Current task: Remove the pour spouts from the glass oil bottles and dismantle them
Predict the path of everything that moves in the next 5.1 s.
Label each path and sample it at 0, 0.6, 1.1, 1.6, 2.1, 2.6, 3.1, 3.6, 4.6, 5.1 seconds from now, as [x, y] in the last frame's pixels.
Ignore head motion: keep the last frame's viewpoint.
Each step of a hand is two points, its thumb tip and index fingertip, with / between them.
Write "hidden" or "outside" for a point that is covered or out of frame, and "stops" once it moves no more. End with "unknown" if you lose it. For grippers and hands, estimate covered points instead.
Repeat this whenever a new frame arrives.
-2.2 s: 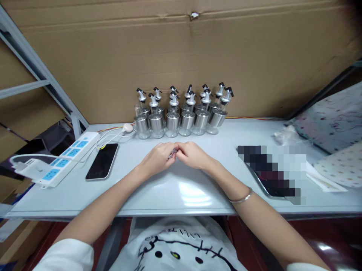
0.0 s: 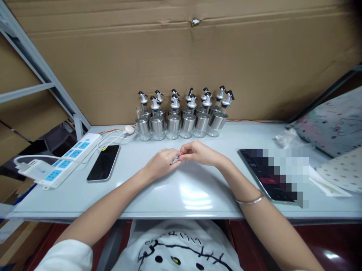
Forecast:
silver spout body: [175, 160] [169, 155] [170, 151] [171, 151] [173, 147] [175, 147] [174, 145] [173, 146] stops
left hand: [180, 161]/[180, 159] [176, 153]/[175, 152] [175, 151]/[173, 150] [175, 152]/[173, 150] [172, 147]/[177, 142] [172, 149]/[179, 138] [178, 152]/[176, 140] [179, 153]/[176, 141] [182, 152]/[175, 146] [177, 144]/[170, 153]
right hand: [180, 158]/[181, 160] [187, 157]/[190, 162] [187, 154]/[189, 161] [172, 156]/[169, 151] [177, 148]/[179, 138] [177, 142]/[180, 147] [177, 141]/[182, 145] [175, 143]/[179, 146] [177, 148]/[179, 145] [176, 152]/[178, 149]

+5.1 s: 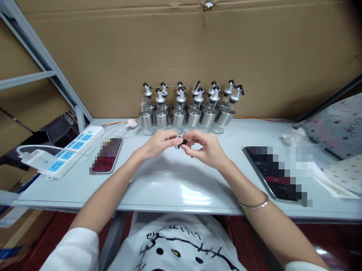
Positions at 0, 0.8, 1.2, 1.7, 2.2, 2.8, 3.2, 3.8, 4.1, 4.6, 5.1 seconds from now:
silver spout body: [178, 142] [176, 140] [178, 139] [175, 137] [172, 138] [166, 138] [163, 138] [167, 141] stops
round black stopper: [184, 142] [182, 139] [181, 140] [180, 138] [180, 140] [186, 138] [175, 157] [173, 161] [172, 158] stops
left hand: [183, 139]/[175, 147] [183, 146]/[181, 136] [181, 145]/[179, 134] [181, 145]/[177, 134] [177, 139]/[173, 139] [169, 143]/[170, 135] [168, 143]/[167, 135] [166, 139]/[167, 135] [183, 162]/[174, 159] [175, 152]/[170, 151] [171, 148]/[172, 140]
right hand: [182, 147]/[183, 143] [184, 136]/[183, 135] [182, 140]/[182, 138] [180, 142]/[183, 138] [184, 144]/[183, 145] [190, 139]/[186, 136] [176, 159]/[173, 154] [200, 148]/[197, 148] [194, 159]/[191, 157] [195, 153]/[194, 152] [193, 147]/[187, 144]

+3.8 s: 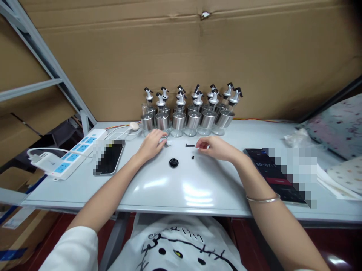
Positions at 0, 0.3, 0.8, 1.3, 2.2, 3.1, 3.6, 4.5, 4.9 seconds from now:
glass oil bottle with steel sleeve: [163, 122] [163, 122] [163, 122] [163, 122] [163, 122] [166, 109] [200, 138] [205, 151] [200, 144]
silver pour spout with black stopper: [161, 101] [161, 101] [161, 101] [161, 101] [161, 101] [160, 77] [191, 112] [183, 108] [178, 105]
black spout lever: [159, 95] [159, 95] [159, 95] [159, 95] [159, 95] [158, 64] [192, 100] [178, 99] [172, 97]
left hand: [167, 141]/[168, 137] [184, 164]/[175, 161] [176, 153]/[171, 153] [172, 150]/[173, 142] [162, 113]/[152, 98] [168, 86]/[157, 85] [220, 112]/[199, 115] [208, 111]/[190, 118] [197, 103]/[188, 108]
right hand: [200, 150]/[197, 150] [194, 160]/[191, 159] [196, 154]/[195, 154] [194, 148]/[188, 146] [193, 145]/[187, 138] [190, 136]/[198, 115] [185, 148]/[196, 123] [214, 150]/[182, 153] [209, 149]/[182, 146]

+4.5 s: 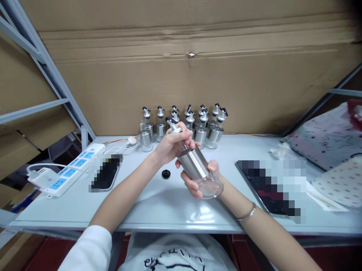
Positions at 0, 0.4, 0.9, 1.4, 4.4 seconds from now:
glass oil bottle with steel sleeve: [195, 166] [191, 159] [184, 152] [159, 132] [160, 137]
silver pour spout with black stopper: [175, 129] [171, 126] [173, 126] [146, 114] [177, 159]
black spout lever: [170, 122] [166, 119] [170, 127] [144, 116] [181, 156]
left hand: [195, 132]/[182, 136] [187, 124]/[180, 127] [184, 130]/[178, 127] [157, 115]/[151, 113] [178, 169]/[175, 163]
right hand: [204, 165]/[176, 167] [199, 164]/[176, 161] [179, 157]/[180, 146] [191, 143]/[192, 138] unknown

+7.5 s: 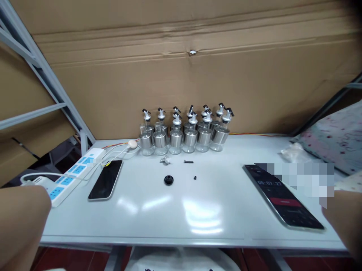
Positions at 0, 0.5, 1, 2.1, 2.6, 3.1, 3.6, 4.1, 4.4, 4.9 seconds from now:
silver pour spout with black stopper: hidden hidden [183, 154] [178, 169] [181, 175] [185, 179] [177, 173] stops
black spout lever: hidden hidden hidden [180, 165] [183, 170] [183, 160] [192, 165] [190, 167] stops

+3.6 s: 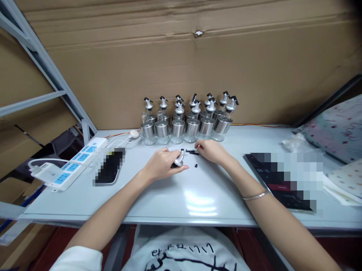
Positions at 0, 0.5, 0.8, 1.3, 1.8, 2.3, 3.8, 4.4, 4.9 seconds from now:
left hand: [188, 167]/[177, 164] [188, 169]/[178, 166] [187, 168]/[177, 165] [188, 169]/[178, 165] [184, 164]/[177, 161] [185, 162]/[180, 156] [181, 159]/[184, 153] stops
right hand: [199, 147]/[196, 149] [193, 150]/[190, 150] [199, 150]/[199, 154] [197, 154]/[198, 156] [195, 152]/[195, 154] [194, 151]/[193, 153] [196, 151]/[192, 153] [199, 151]/[193, 154] [197, 152]/[191, 155]

